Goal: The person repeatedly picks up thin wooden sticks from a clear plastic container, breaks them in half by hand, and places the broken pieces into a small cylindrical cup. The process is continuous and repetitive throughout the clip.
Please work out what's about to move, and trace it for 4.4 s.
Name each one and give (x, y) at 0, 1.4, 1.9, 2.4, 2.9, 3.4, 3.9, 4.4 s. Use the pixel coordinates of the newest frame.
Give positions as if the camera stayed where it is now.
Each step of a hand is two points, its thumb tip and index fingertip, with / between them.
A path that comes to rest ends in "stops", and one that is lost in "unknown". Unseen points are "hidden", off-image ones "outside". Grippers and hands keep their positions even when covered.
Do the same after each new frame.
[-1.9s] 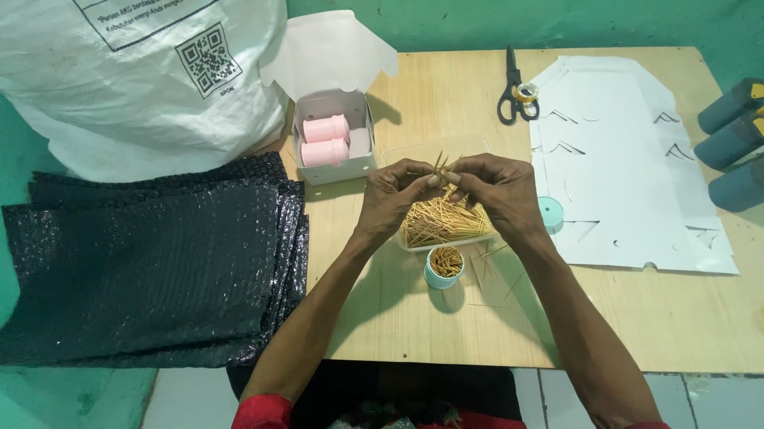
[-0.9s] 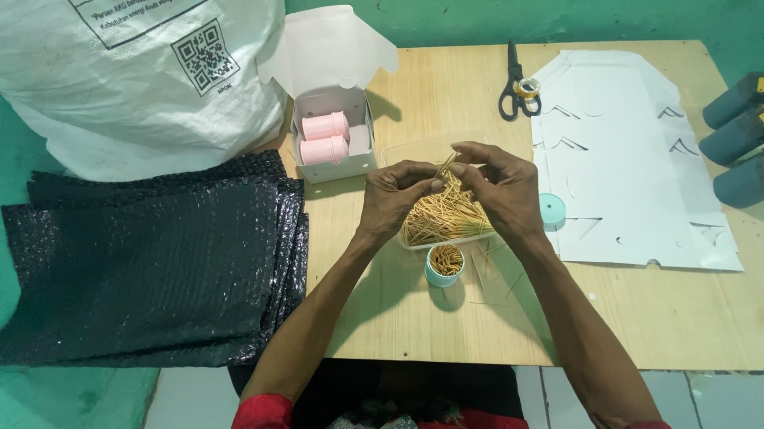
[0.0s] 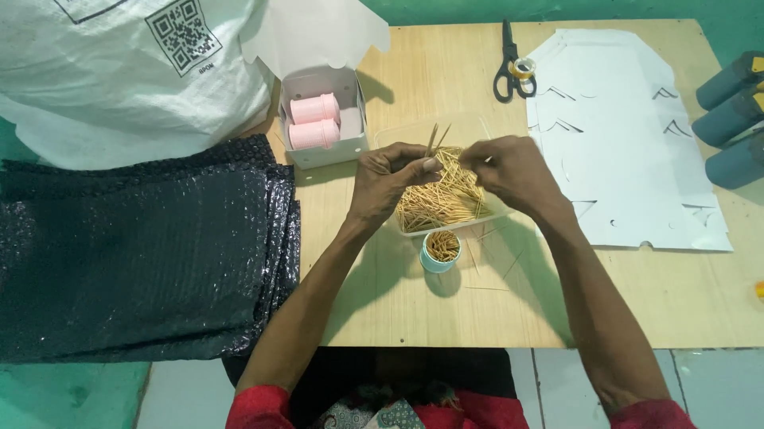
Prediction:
small bunch of wooden toothpicks: (433, 144) (434, 141) (437, 146) (451, 152) (454, 147) (465, 164) (476, 197) (459, 243)
left hand: (438, 160)/(437, 148) (436, 156)/(436, 150) (439, 157)/(437, 149) (450, 168)/(448, 157) (457, 162)/(456, 152) (469, 184)/(466, 172) (466, 209)/(466, 197) (465, 280)/(451, 231)
right hand: (471, 161)/(462, 161) (467, 160)/(461, 158) (465, 154)/(461, 156) (454, 156)/(452, 145) (464, 153)/(459, 141) (471, 166)/(467, 156) (477, 196)/(478, 176) (468, 237)/(468, 228)

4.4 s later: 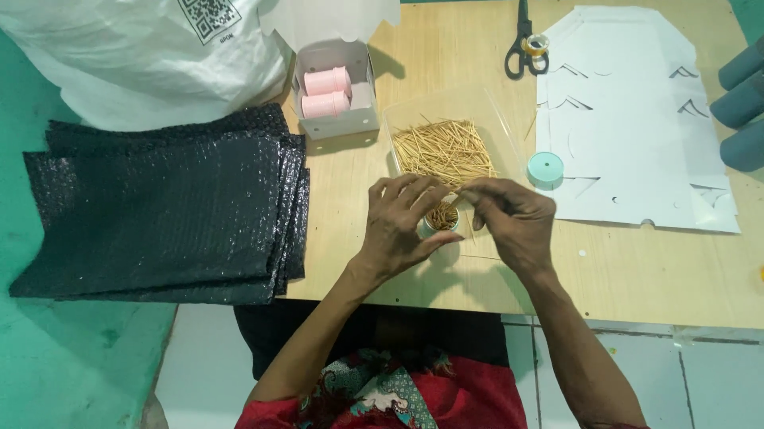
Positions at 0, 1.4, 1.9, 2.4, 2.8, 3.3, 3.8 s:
small bunch of wooden toothpicks: (456, 198) (437, 214) hidden hidden hidden hidden hidden
small bunch of wooden toothpicks: hidden hidden hidden hidden hidden (432, 136) (422, 117)
left hand: (462, 238)/(451, 189) (428, 243)/(426, 190) (423, 151)/(421, 142) (411, 121)/(423, 107) (416, 126)/(424, 116) (421, 147)/(434, 141) (417, 133)/(416, 132)
right hand: (465, 193)/(465, 184) (448, 214)/(438, 204) (471, 155)/(460, 153) (460, 138)/(455, 134) (467, 150)/(460, 145) (451, 135)/(439, 136) (473, 140)/(457, 136)

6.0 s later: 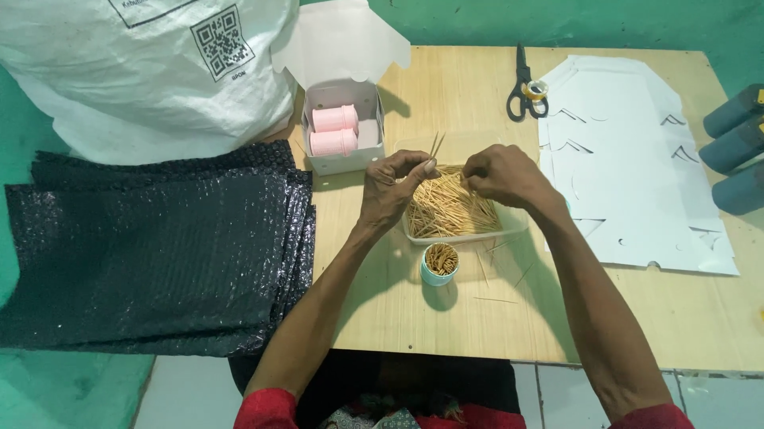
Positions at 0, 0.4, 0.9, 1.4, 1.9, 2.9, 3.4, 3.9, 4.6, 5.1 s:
small bunch of wooden toothpicks: (434, 150) (434, 150) (436, 150) (437, 151) (436, 151) (452, 167) stops
left hand: (436, 162)/(436, 158) (435, 162)/(437, 157) (437, 164)/(437, 159) (438, 163)/(438, 160) (438, 166)/(439, 161) (447, 178)/(446, 172) (446, 179)/(446, 175) (446, 178)/(443, 168) stops
right hand: (469, 177)/(459, 178) (465, 181)/(456, 181) (477, 172)/(466, 166) (480, 185)/(473, 188) (478, 181)/(467, 175) (463, 155)/(469, 156) (463, 158)/(468, 146) (465, 152)/(476, 138) (466, 149)/(477, 134) (451, 162)/(465, 138)

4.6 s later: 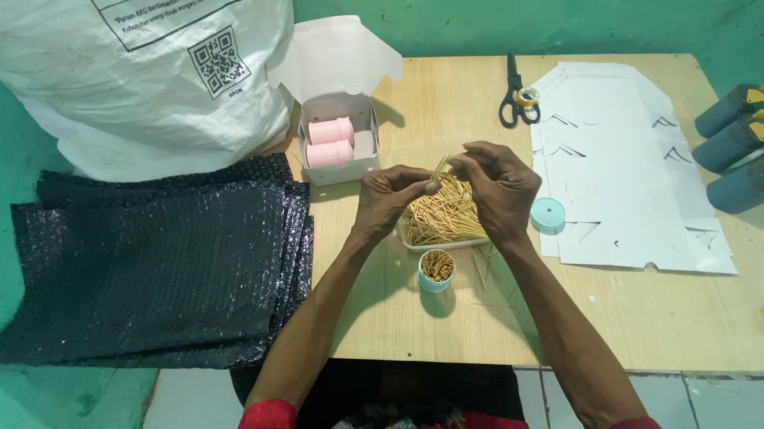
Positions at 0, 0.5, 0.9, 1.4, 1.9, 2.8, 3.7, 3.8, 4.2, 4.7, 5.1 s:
small bunch of wooden toothpicks: (439, 169) (441, 174) (460, 189) (436, 260) hidden hidden hidden hidden hidden hidden hidden
left hand: (440, 185)/(435, 174) (441, 184)/(437, 172) (455, 198)/(456, 185) (432, 277)/(422, 254) (444, 289)/(417, 257) (447, 303)/(421, 257) (395, 154)/(404, 140) (393, 155)/(402, 142) (396, 163)/(402, 155) (446, 198)/(439, 182) (441, 194)/(441, 187)
right hand: (457, 157)/(467, 142) (443, 169)/(455, 146) (460, 182)/(470, 157) (434, 254)/(435, 245) (434, 272)/(428, 252) (428, 300)/(425, 270) (409, 199)/(406, 196) (402, 195)/(411, 183) (431, 187)/(431, 188) (444, 182)/(442, 178) (437, 183)/(440, 177)

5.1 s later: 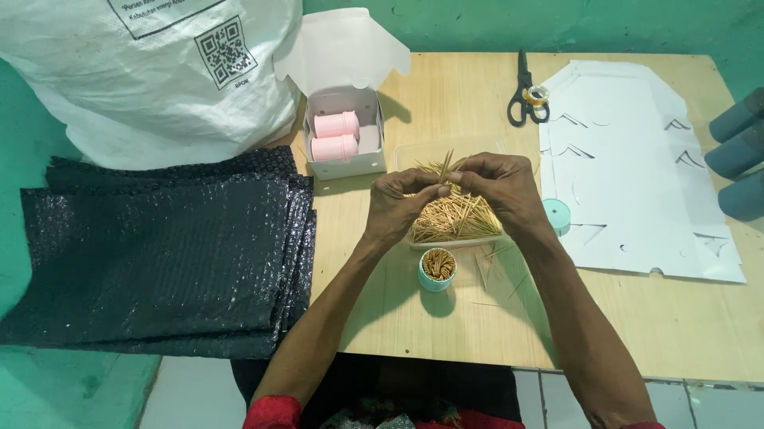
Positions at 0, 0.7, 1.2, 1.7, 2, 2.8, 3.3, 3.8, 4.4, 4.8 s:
small bunch of wooden toothpicks: (445, 170) (443, 173) (442, 165) (443, 162) (447, 165) (460, 182) (439, 262) hidden hidden hidden
left hand: (451, 187)/(450, 180) (447, 184)/(447, 177) (443, 179)/(440, 173) (443, 177)/(444, 171) (451, 183)/(449, 175) (455, 201)/(453, 189) (429, 184)/(435, 175) (428, 181)/(435, 176) (418, 176)/(433, 174) (414, 168)/(429, 172)
right hand: (447, 176)/(450, 170) (448, 174)/(447, 168) (458, 183)/(451, 188) (454, 169)/(459, 162) (457, 162)/(461, 159) (459, 176)/(462, 168) (437, 263)/(435, 250) (436, 290)/(436, 258) (451, 297)/(441, 261) (442, 185)/(438, 185)

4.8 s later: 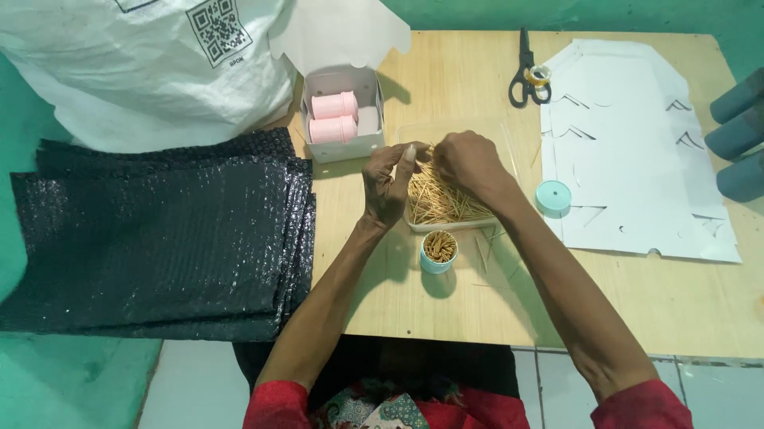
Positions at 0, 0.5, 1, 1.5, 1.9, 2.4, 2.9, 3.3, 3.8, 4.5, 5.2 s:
left hand: (416, 147)/(430, 150) (425, 152)/(430, 149) (459, 184)/(457, 174) (456, 181)/(455, 175) (453, 179)/(452, 173) (455, 179)/(456, 173) (456, 179)/(456, 173) (457, 172)/(457, 166) (454, 171)/(455, 162) (449, 172)/(460, 170) (448, 176)/(463, 171)
right hand: (443, 166)/(438, 166) (456, 162)/(449, 157) (461, 162)/(466, 169) (468, 166)/(469, 158) (481, 164)/(483, 146) (477, 163)/(471, 155) (467, 164)/(467, 152) (466, 161)/(471, 144) stops

